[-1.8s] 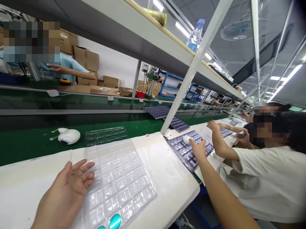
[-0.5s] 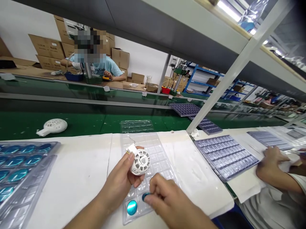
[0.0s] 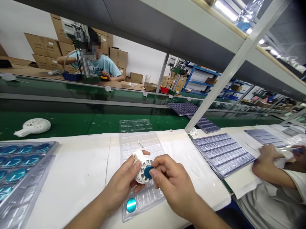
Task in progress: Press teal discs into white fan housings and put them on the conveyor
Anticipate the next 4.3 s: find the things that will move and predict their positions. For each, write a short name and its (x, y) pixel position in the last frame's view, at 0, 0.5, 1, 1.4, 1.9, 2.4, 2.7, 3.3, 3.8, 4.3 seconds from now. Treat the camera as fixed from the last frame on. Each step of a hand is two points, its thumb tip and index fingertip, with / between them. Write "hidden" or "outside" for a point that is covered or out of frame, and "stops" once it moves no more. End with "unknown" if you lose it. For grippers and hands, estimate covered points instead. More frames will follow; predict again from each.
white fan housing: (143, 169) (145, 169) hidden hidden (108, 135) (94, 107) stops
white fan housing: hidden hidden hidden hidden hidden (214, 142) (187, 146) (127, 154) (135, 160) (135, 161)
teal disc: (149, 172) (149, 171) (142, 188) (142, 175) hidden hidden hidden hidden hidden hidden
teal disc: (131, 205) (131, 205) (131, 205) (131, 205) (131, 205) (131, 205) (131, 205) (130, 209) (139, 168) (139, 166)
left hand: (143, 159)/(149, 155) (146, 172)/(147, 153) (144, 182)/(146, 167) (143, 169)/(145, 161) (104, 138)/(111, 136) (118, 141)/(121, 139) (137, 152)/(142, 153) (119, 142)/(132, 148) (131, 149)/(137, 146) (133, 151)/(139, 148)
right hand: (151, 172)/(152, 173) (152, 173)/(153, 171) (144, 193)/(142, 157) (137, 185)/(140, 155) (178, 154)/(175, 149) (216, 136)/(222, 134) (184, 149)/(197, 133) (132, 210)/(133, 208) (142, 171)/(146, 171) (141, 168)/(145, 168)

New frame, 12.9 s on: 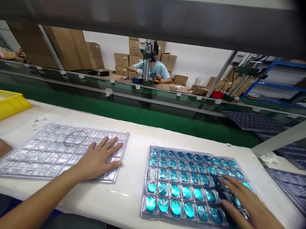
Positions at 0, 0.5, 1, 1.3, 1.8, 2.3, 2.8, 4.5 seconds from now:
clear plastic tray: (65, 153) (87, 157) (105, 161) (104, 159) (123, 144) stops
tray full of teal discs: (196, 186) (189, 187) (190, 191) (191, 189) (187, 183) (182, 179) (183, 176) (189, 174)
clear plastic tray lid: (196, 186) (191, 186) (192, 189) (195, 188) (193, 184) (186, 180) (188, 176) (230, 179)
right hand: (218, 204)/(212, 182) (209, 184)/(201, 176) outside outside (208, 211)/(214, 222) (230, 154)/(231, 156) (232, 154)/(233, 156) outside/(302, 180)

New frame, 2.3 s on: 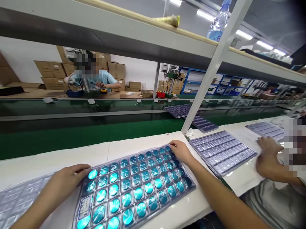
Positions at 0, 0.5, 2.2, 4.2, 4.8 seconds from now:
clear plastic tray: (22, 200) (22, 200) (22, 200) outside outside
tray full of teal discs: (134, 190) (135, 185) (68, 203) stops
clear plastic tray lid: (134, 190) (135, 184) (144, 174) outside hidden
right hand: (167, 144)/(169, 145) (168, 144)/(170, 145) (180, 152)/(179, 151) (22, 223)/(38, 192) (30, 211)/(42, 190)

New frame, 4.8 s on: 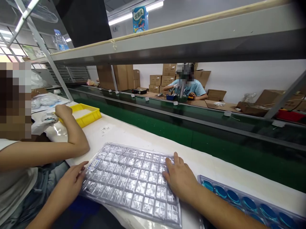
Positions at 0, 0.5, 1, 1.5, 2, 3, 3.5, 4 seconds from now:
clear plastic tray: (133, 183) (133, 183) (136, 189) (141, 187) (142, 182) outside hidden hidden
left hand: (86, 170)/(88, 164) (78, 180)/(76, 184) (79, 184)/(80, 188) (132, 165)/(134, 152) (122, 157)/(121, 148) (4, 209)/(22, 207) outside unknown
right hand: (166, 170)/(167, 158) (175, 163)/(164, 155) (172, 163)/(163, 156) (175, 160)/(169, 156) (150, 172)/(151, 156) outside unknown

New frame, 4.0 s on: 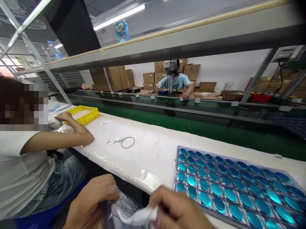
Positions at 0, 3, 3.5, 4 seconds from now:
clear plastic tray: (127, 214) hidden hidden (187, 180)

